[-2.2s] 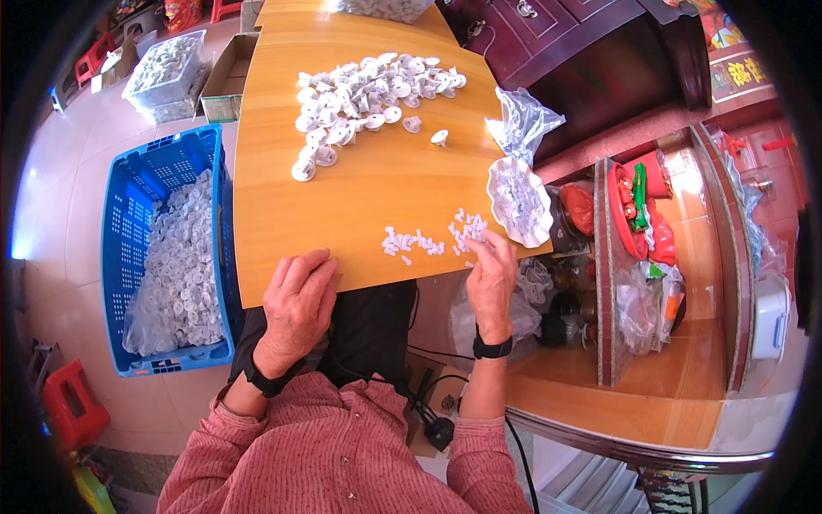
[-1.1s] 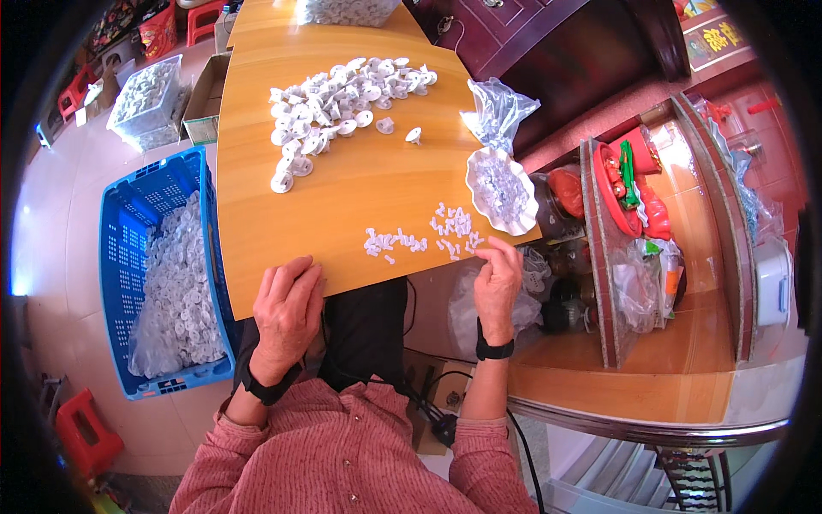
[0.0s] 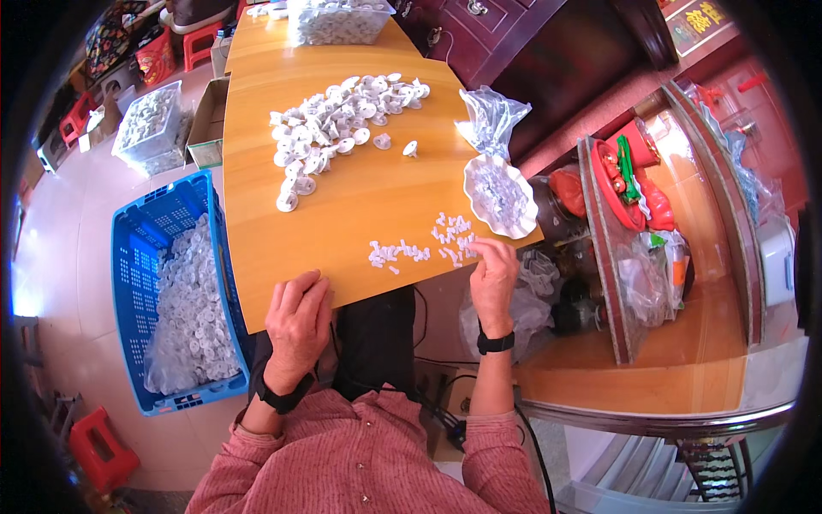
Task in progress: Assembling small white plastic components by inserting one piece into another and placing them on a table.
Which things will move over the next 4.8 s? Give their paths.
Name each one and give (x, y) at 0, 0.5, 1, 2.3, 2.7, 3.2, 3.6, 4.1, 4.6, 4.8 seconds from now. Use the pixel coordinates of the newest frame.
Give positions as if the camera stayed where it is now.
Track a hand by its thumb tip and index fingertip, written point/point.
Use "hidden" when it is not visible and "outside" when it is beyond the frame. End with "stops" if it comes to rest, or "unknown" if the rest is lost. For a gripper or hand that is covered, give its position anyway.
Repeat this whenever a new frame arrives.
right hand: (482, 259)/(473, 246) (463, 258)/(450, 240) (453, 243)/(441, 222) (485, 271)/(478, 254) (480, 261)/(470, 237) (485, 268)/(477, 252) (481, 266)/(473, 251) (403, 285)/(397, 267) (312, 331)/(315, 308) (355, 316)/(350, 301)

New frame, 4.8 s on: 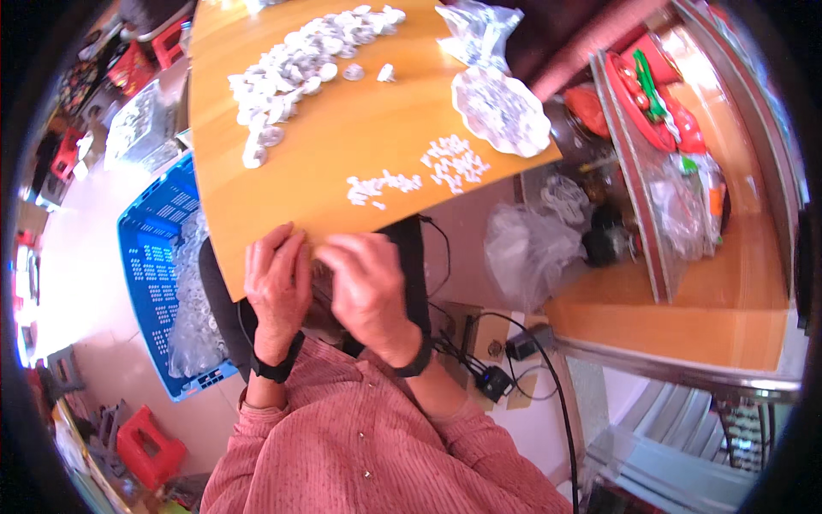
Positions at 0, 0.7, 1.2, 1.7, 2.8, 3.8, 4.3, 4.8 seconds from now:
white plastic disc with stem: (254, 157) (254, 157) (254, 157) (254, 157) (254, 157) (287, 166) (299, 188) (299, 200)
white plastic disc with stem: (257, 143) (257, 143) (257, 143) (257, 143) (257, 143) (280, 153) (294, 159) (297, 172)
bunch of small white plastic pins: (381, 188) (381, 188) (425, 179) hidden hidden (425, 184) (425, 184) hidden
left hand: (301, 250)/(300, 235) (308, 250)/(305, 236) (309, 250)/(305, 235) (312, 250)/(306, 235) (300, 242)/(295, 226) (287, 173)/(294, 137) (297, 194)/(299, 158) (299, 211)/(307, 172)
right hand: (342, 265)/(330, 249) (427, 211)/(416, 182) (418, 209)/(406, 192) (417, 194)/(402, 174) (381, 208)/(359, 185) (415, 226)/(400, 208) (444, 215)/(431, 187) (456, 207)/(439, 181)

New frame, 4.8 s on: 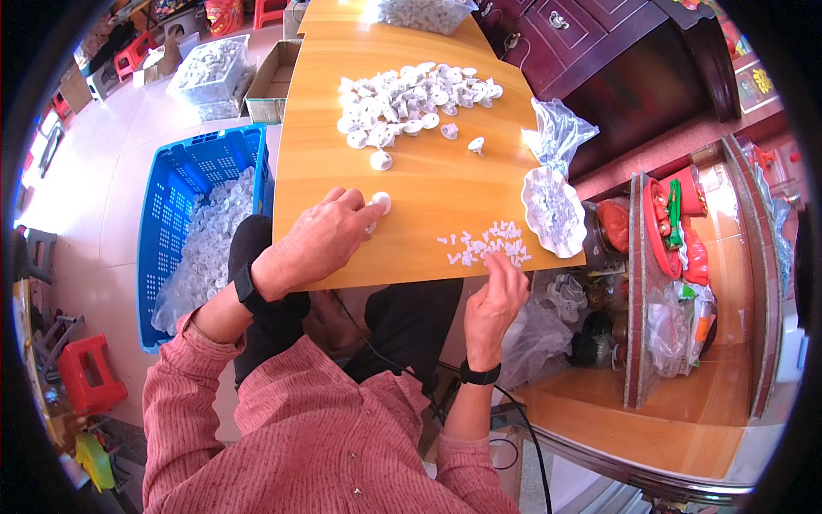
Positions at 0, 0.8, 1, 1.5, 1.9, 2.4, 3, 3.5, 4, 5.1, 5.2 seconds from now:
white plastic disc with stem: (369, 226) (358, 239) (360, 254) (383, 246) (367, 274) (365, 283) (384, 299) (377, 283) (384, 281) (397, 288) (399, 289)
small white plastic pin: hidden hidden hidden hidden hidden hidden hidden hidden (429, 294) (412, 301) (413, 303)
left hand: (362, 235)/(385, 205) (354, 247)/(358, 229) (353, 253)/(362, 249) (362, 247)/(384, 227) (346, 272)/(374, 251) (350, 285)/(378, 262) (370, 302)/(397, 281) (365, 287)/(390, 266) (370, 286)/(394, 264) (384, 297)/(408, 266) (387, 300)/(411, 268)
right hand: (492, 282)/(488, 256) (475, 283)/(472, 267) (476, 282)/(472, 264) (462, 281)/(456, 265) (463, 285)/(459, 270) (462, 278)/(463, 263) (444, 267)/(442, 244) (424, 288)/(426, 273) (434, 290)/(437, 290) (417, 307)/(437, 285) (420, 307)/(438, 286)

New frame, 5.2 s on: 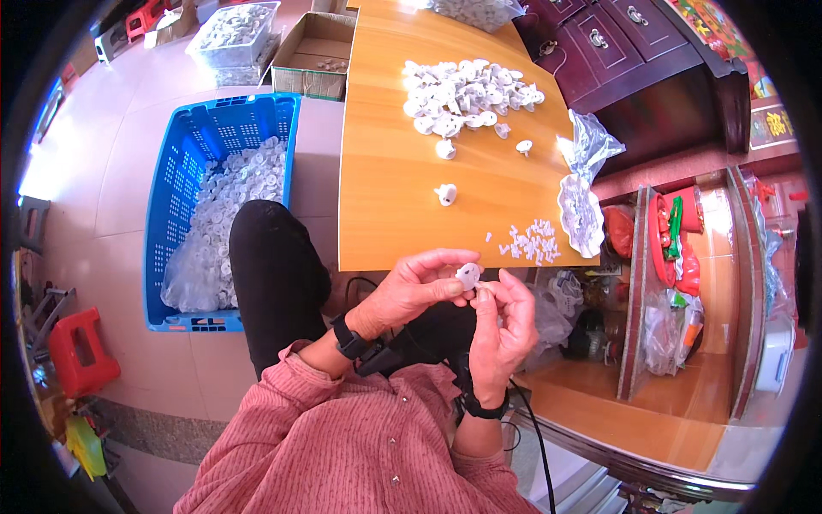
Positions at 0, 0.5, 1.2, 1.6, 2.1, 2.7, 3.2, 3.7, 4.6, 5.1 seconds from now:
white plastic disc with stem: (469, 275) (467, 274) (465, 279) (466, 276) (466, 275) (460, 271) (421, 258) hidden hidden hidden
white plastic disc with stem: (446, 194) (446, 194) (446, 194) (446, 194) (446, 194) (446, 194) (446, 194) (446, 194) (449, 193) (439, 214)
left hand: (455, 284)/(475, 256) (458, 288)/(474, 259) (461, 297)/(477, 267) (458, 288)/(473, 264) (458, 290)/(474, 264) (454, 282)/(468, 260) (408, 261)/(423, 241) (213, 191)/(209, 179) (448, 202)/(447, 178) (432, 217)/(431, 210)
right hand: (483, 292)/(500, 274) (480, 289)/(497, 272) (476, 287)/(489, 272) (479, 287)/(484, 284) (472, 286)/(477, 288) (471, 283)/(468, 285) (462, 275)/(458, 275) (491, 271)/(494, 270) (470, 275)/(475, 256) (485, 264)/(480, 262)

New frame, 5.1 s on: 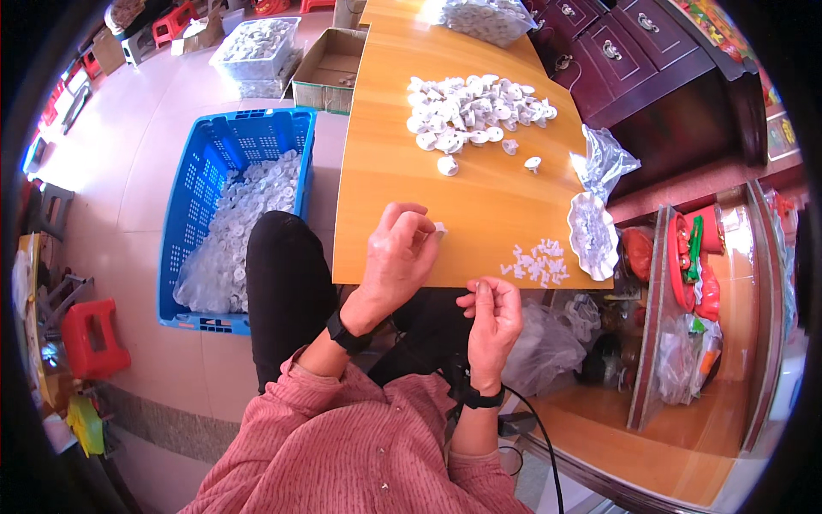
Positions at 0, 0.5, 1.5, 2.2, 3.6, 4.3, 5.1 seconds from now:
white plastic disc with stem: (438, 231) (428, 264) (440, 273) (433, 265) (436, 276) (433, 273) (428, 277)
small white plastic pin: hidden (467, 274) (453, 273) (459, 273) (445, 283) (442, 281) (435, 282)
left hand: (431, 234)/(429, 227) (435, 261)/(438, 255) (442, 267)/(439, 269) (428, 266)/(445, 237) (424, 283)/(433, 258) (424, 285)/(429, 258) (424, 293)/(430, 264)
right hand: (485, 284)/(480, 281) (470, 280)/(473, 263) (454, 280)/(455, 275) (467, 281)/(466, 281) (448, 289)/(456, 291) (446, 288)/(455, 290) (442, 286)/(448, 289)

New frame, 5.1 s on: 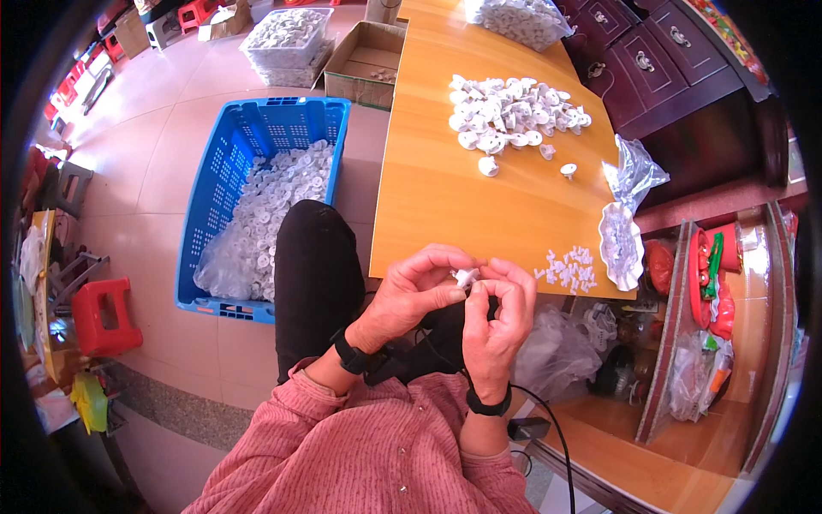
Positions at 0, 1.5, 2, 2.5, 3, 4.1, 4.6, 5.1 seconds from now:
white plastic disc with stem: (465, 276) (467, 277) (319, 205) hidden hidden hidden hidden hidden
left hand: (460, 292)/(468, 263) (460, 293)/(470, 266) (311, 212)/(316, 196) (283, 220)/(291, 226) (275, 242)/(295, 243) (247, 244)/(266, 243) (319, 293)/(326, 297) (335, 288)/(346, 288)
right hand: (479, 286)/(485, 289) (477, 283)/(480, 285) (436, 292)/(439, 291) (395, 329)/(399, 323) (392, 339)/(396, 332) (473, 380)/(464, 362) (452, 383)/(450, 365) (449, 384)/(446, 366)

